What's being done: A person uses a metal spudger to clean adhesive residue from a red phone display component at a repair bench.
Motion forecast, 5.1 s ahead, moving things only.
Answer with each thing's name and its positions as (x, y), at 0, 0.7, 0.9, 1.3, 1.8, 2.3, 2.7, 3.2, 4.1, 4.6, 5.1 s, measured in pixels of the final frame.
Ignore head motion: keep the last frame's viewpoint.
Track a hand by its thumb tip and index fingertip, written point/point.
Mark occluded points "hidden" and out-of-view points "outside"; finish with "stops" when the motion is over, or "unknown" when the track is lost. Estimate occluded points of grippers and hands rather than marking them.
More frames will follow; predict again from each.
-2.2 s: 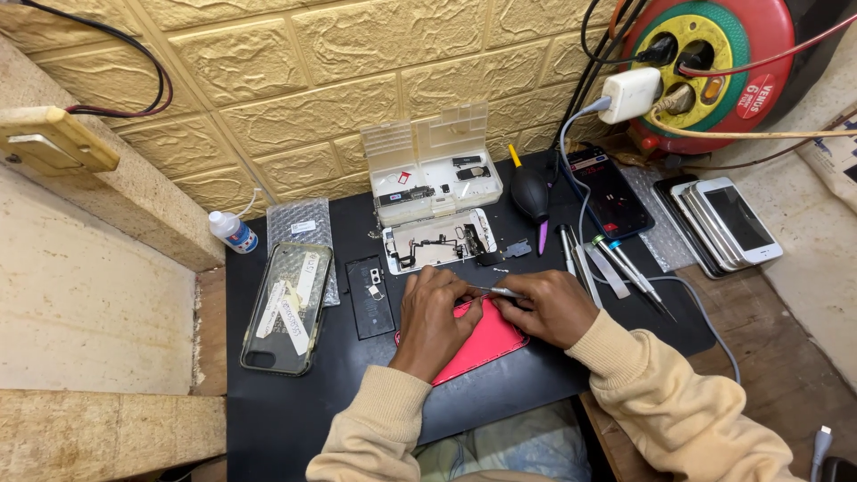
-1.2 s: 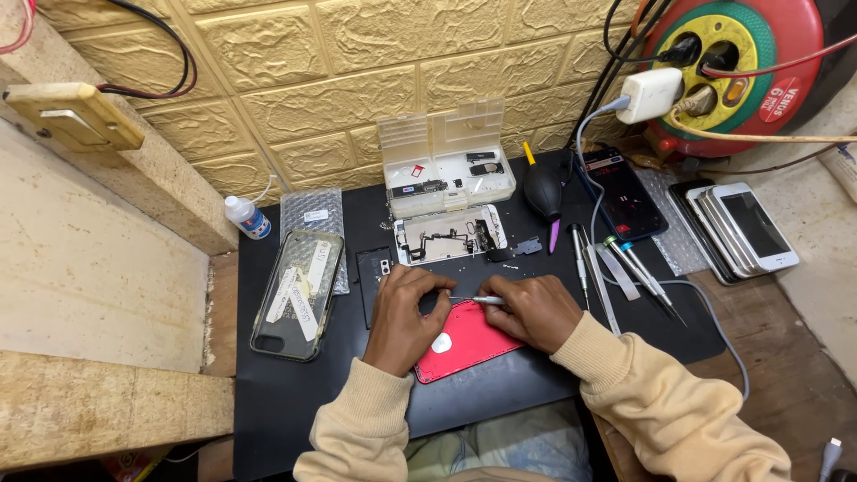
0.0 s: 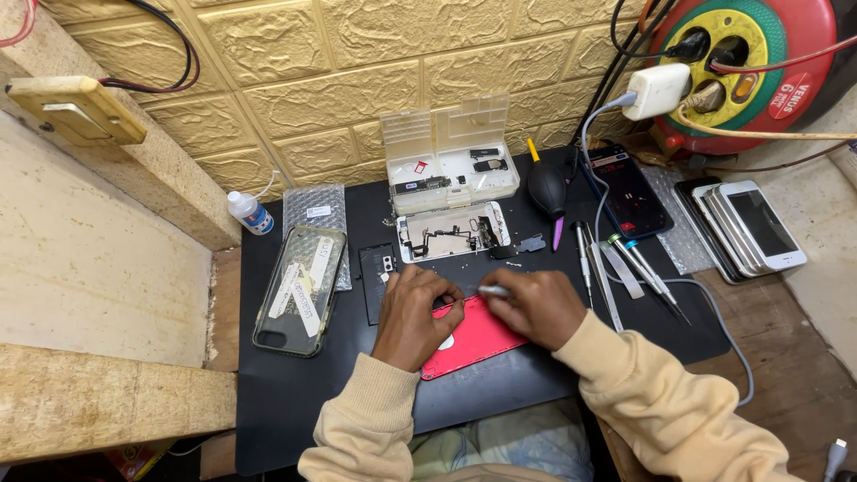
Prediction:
thin silver metal spudger tool: (494, 291) (517, 275) (534, 262) (584, 287) (566, 293) (572, 297) stops
right hand: (491, 300)/(486, 287) (503, 286)/(500, 280) (520, 267)/(516, 260) (579, 291)/(571, 279) (563, 296)/(557, 283) (571, 303)/(565, 290) stops

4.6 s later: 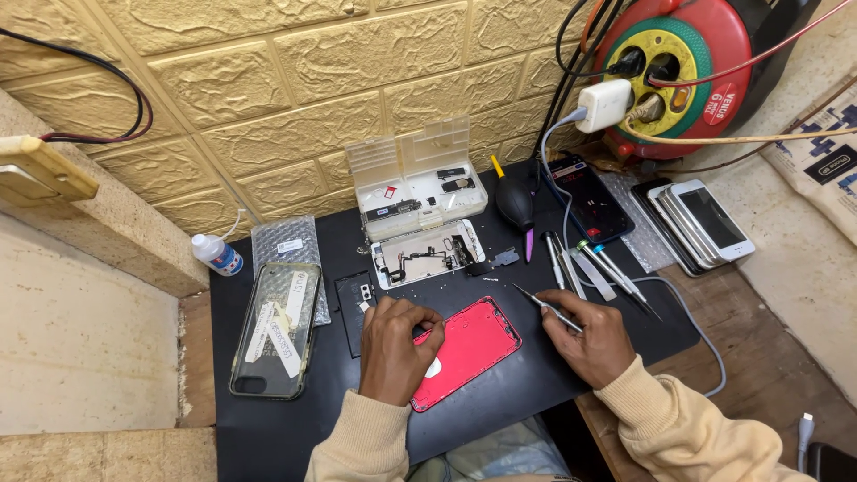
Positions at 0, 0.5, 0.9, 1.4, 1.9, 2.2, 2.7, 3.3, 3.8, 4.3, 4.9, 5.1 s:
thin silver metal spudger tool: (549, 309) (549, 308) (550, 309) (497, 349) (486, 345) (486, 345) (485, 344) (481, 345) (481, 349) (485, 351) stops
left hand: (438, 326)/(439, 326) (438, 325)/(439, 325) (437, 324)/(440, 326) (433, 324)/(435, 327) (436, 325)/(434, 330) (438, 326)/(434, 330) (438, 325)/(433, 331) (438, 325)/(434, 330) (437, 332)/(437, 339) stops
right hand: (547, 313)/(541, 302) (546, 314)/(540, 302) (546, 313)/(540, 302) (496, 356)/(485, 342) (487, 353)/(477, 337) (489, 352)/(475, 335) (488, 350)/(474, 336) (485, 352)/(473, 336) (484, 359)/(478, 343) (484, 357)/(484, 347) (483, 354)/(490, 352) (480, 356)/(492, 350)

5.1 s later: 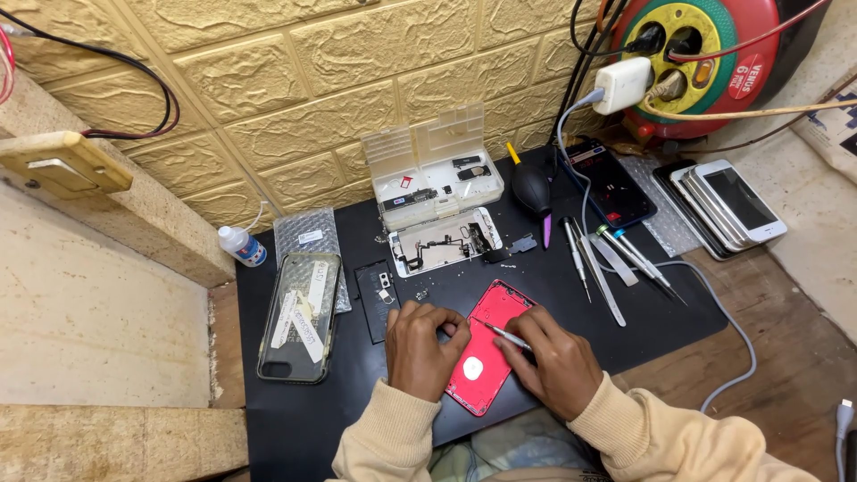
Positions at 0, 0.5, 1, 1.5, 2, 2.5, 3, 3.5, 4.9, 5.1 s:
thin silver metal spudger tool: (508, 336) (508, 335) (510, 334) (509, 334) (511, 334) (571, 297) (564, 294) (566, 293) (515, 341) (510, 342)
right hand: (500, 341)/(512, 334) (499, 339)/(511, 329) (497, 339)/(513, 328) (500, 336)/(515, 332) (500, 337)/(515, 333) (561, 298)/(563, 292) (551, 293)/(550, 284) (554, 294)/(554, 286) (511, 345)/(507, 333) (506, 347)/(503, 335)

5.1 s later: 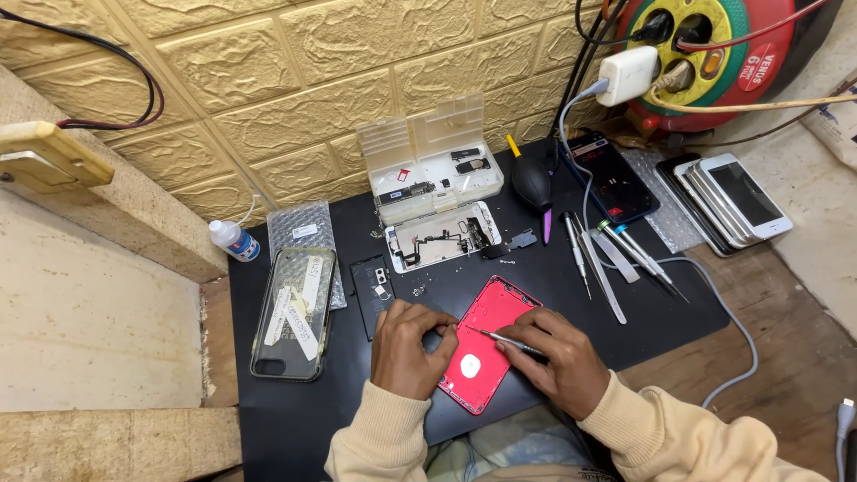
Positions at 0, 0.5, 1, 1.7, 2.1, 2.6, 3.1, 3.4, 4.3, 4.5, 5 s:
thin silver metal spudger tool: (506, 340) (506, 340) (505, 340) (499, 341) (498, 341) (498, 341) (498, 340) (498, 340) (499, 340) (498, 339) (545, 255)
left hand: (447, 328)/(454, 326) (448, 329)/(454, 329) (448, 329)/(454, 329) (447, 329)/(454, 329) (450, 327)/(455, 326) (450, 329)/(455, 326) (450, 328)/(455, 326) (451, 328)/(456, 325) (451, 327)/(456, 326) (451, 328)/(454, 326) (496, 374)/(470, 317)
right hand: (502, 345)/(499, 332) (499, 345)/(495, 331) (499, 343)/(495, 331) (494, 347)/(492, 333) (489, 347)/(497, 336) (485, 348)/(501, 333) (488, 345)/(507, 339) (488, 340)/(510, 346) (489, 339)/(509, 342) (491, 342)/(513, 346) (530, 269)/(530, 263)

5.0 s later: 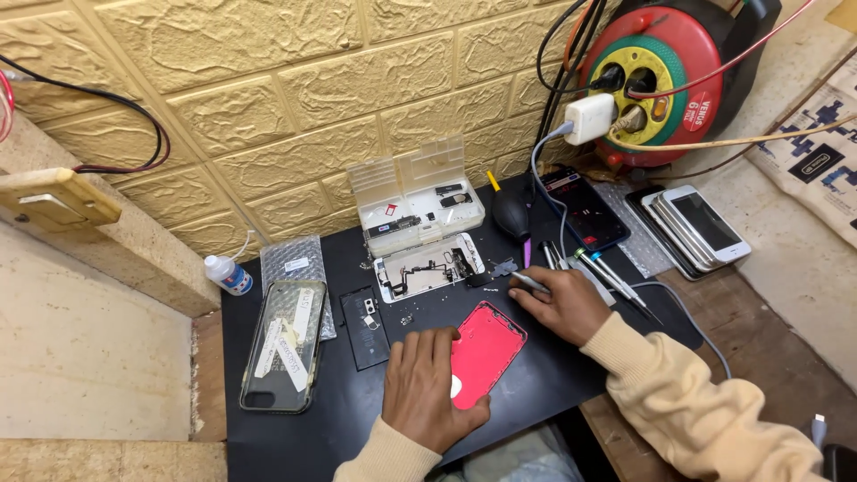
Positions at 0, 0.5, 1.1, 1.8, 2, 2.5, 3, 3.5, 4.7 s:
red phone back housing: (482, 356) (467, 353) (466, 352) (468, 355) (469, 356) (468, 357) (468, 353) (465, 352) (461, 355)
thin silver metal spudger tool: (528, 281) (505, 277) (497, 281) (493, 307) (490, 311) (488, 313) (492, 309) (501, 300) (501, 297)
left hand: (484, 398)/(457, 342) (456, 393)/(448, 345) (456, 395)/(446, 349) (454, 360)/(444, 335) (454, 339)/(448, 326) (446, 338)/(443, 321) (440, 335)/(441, 323) (403, 344)/(401, 336) (382, 358)/(375, 357)
right hand: (514, 295)/(513, 289) (500, 291)/(502, 288) (499, 292)/(504, 288) (493, 320)/(494, 309) (493, 322)/(495, 311) (488, 324)/(487, 313) (490, 318)/(491, 309) (498, 310)/(498, 304) (497, 310)/(497, 302)

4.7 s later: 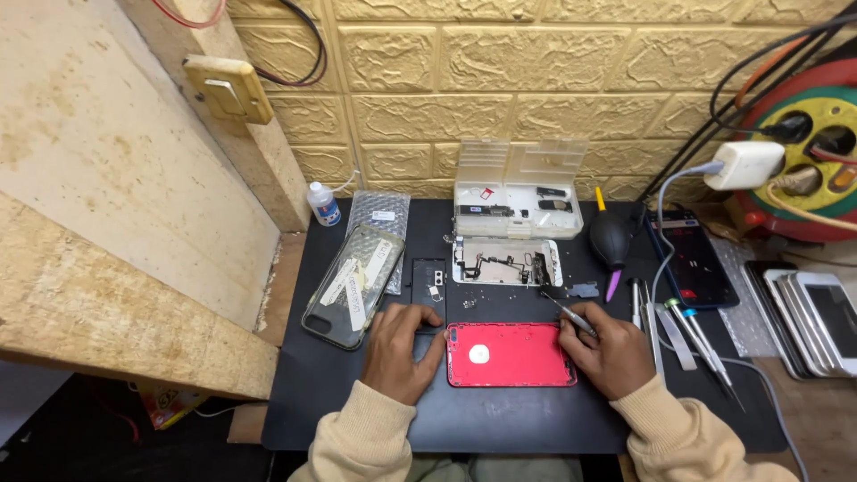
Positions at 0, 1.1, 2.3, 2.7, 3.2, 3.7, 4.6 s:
thin silver metal spudger tool: (573, 317) (575, 324) (559, 329) (561, 329) (557, 329) (555, 329) (590, 314)
left hand: (441, 332)/(435, 328) (447, 333)/(440, 326) (445, 340)/(440, 332) (450, 338)/(443, 331) (462, 335)/(456, 333) (519, 334)/(519, 323) (544, 325)/(537, 324)

